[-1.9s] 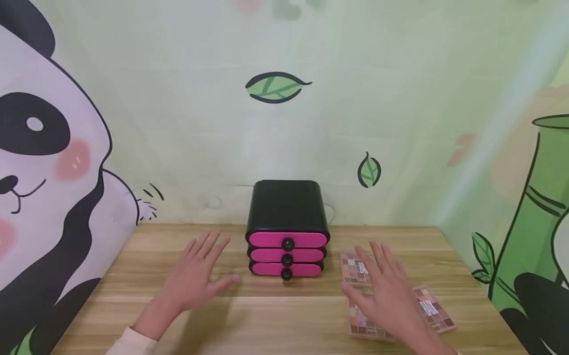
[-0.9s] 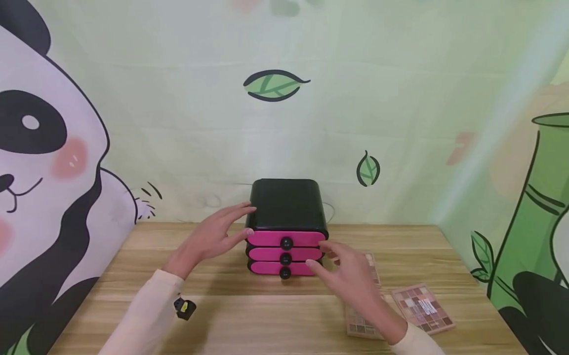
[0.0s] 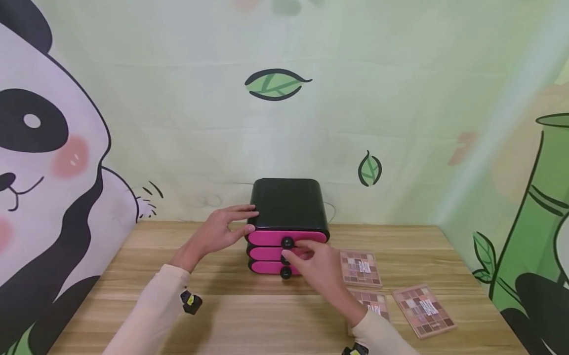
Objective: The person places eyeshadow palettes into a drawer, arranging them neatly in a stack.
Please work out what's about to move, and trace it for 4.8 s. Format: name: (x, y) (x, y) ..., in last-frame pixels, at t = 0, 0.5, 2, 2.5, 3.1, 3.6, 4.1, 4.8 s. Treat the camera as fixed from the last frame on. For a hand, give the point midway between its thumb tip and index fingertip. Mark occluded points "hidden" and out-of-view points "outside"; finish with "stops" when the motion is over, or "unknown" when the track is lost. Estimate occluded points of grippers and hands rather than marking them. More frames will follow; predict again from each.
pink drawer with black knob: (287, 239) (287, 239) (287, 253) (289, 261) (288, 270) (289, 274) stops
right hand: (284, 243) (283, 241) (285, 271) (285, 283) (285, 305) (286, 313) (285, 315) (327, 288)

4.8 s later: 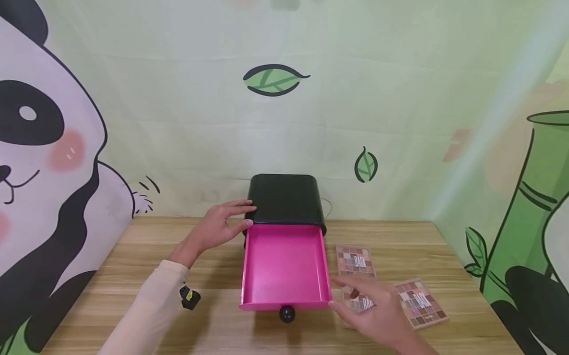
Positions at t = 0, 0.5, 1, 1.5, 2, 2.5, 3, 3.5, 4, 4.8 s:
square eyeshadow palette: (419, 303) (419, 303) (419, 303) (419, 303) (417, 302) (416, 301) (416, 300) (415, 300) (416, 300) (405, 266)
right hand: (324, 281) (372, 266) (398, 271) (410, 285) (405, 284) (409, 288) (411, 291) (413, 294) (413, 291) (405, 260)

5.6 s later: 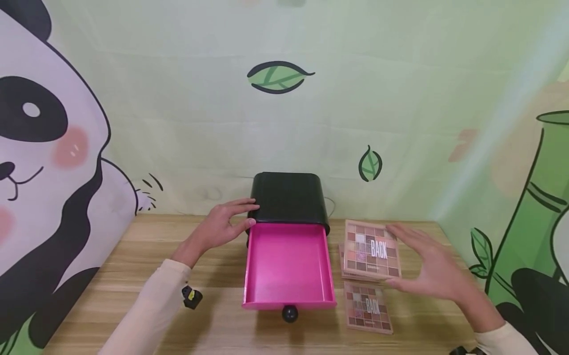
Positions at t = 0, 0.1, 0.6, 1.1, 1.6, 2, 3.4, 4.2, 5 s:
square eyeshadow palette: (372, 250) (365, 250) (330, 253) (301, 255) (286, 262) (280, 266) stops
right hand: (375, 246) (369, 245) (337, 247) (310, 249) (295, 254) (288, 257) (311, 245) (357, 264) (370, 285)

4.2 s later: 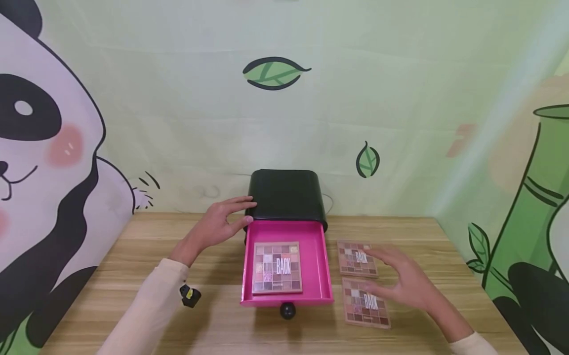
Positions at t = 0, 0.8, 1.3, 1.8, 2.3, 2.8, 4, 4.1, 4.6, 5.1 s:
square eyeshadow palette: (366, 303) (366, 303) (366, 303) (365, 302) (366, 303) (366, 305) (372, 289) (374, 285) (374, 265) (363, 250)
right hand: (355, 260) (367, 281) (365, 284) (366, 290) (367, 295) (367, 294) (375, 281) (377, 277) (378, 259) (369, 245)

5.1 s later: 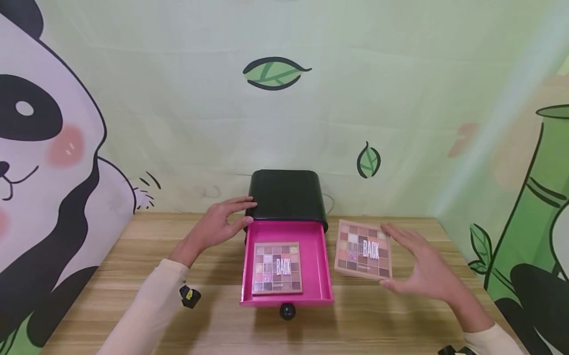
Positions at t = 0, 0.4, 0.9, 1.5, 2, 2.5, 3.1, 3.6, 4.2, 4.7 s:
square eyeshadow palette: (364, 250) (339, 245) (306, 250) (281, 258) (279, 260) (278, 263) (278, 274) stops
right hand: (369, 246) (347, 240) (317, 245) (293, 250) unknown

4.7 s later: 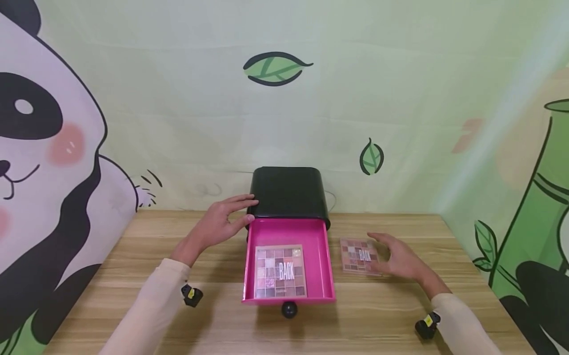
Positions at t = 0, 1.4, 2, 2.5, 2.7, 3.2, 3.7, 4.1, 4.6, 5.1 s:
square eyeshadow palette: (361, 256) (360, 257) (361, 250) (366, 240) (366, 237) (361, 229) (346, 230) (324, 237) (299, 244) (282, 256)
right hand: (358, 243) (359, 250) (361, 244) (366, 236) (367, 232) (365, 225) (351, 225) (332, 231) (311, 237) (294, 248)

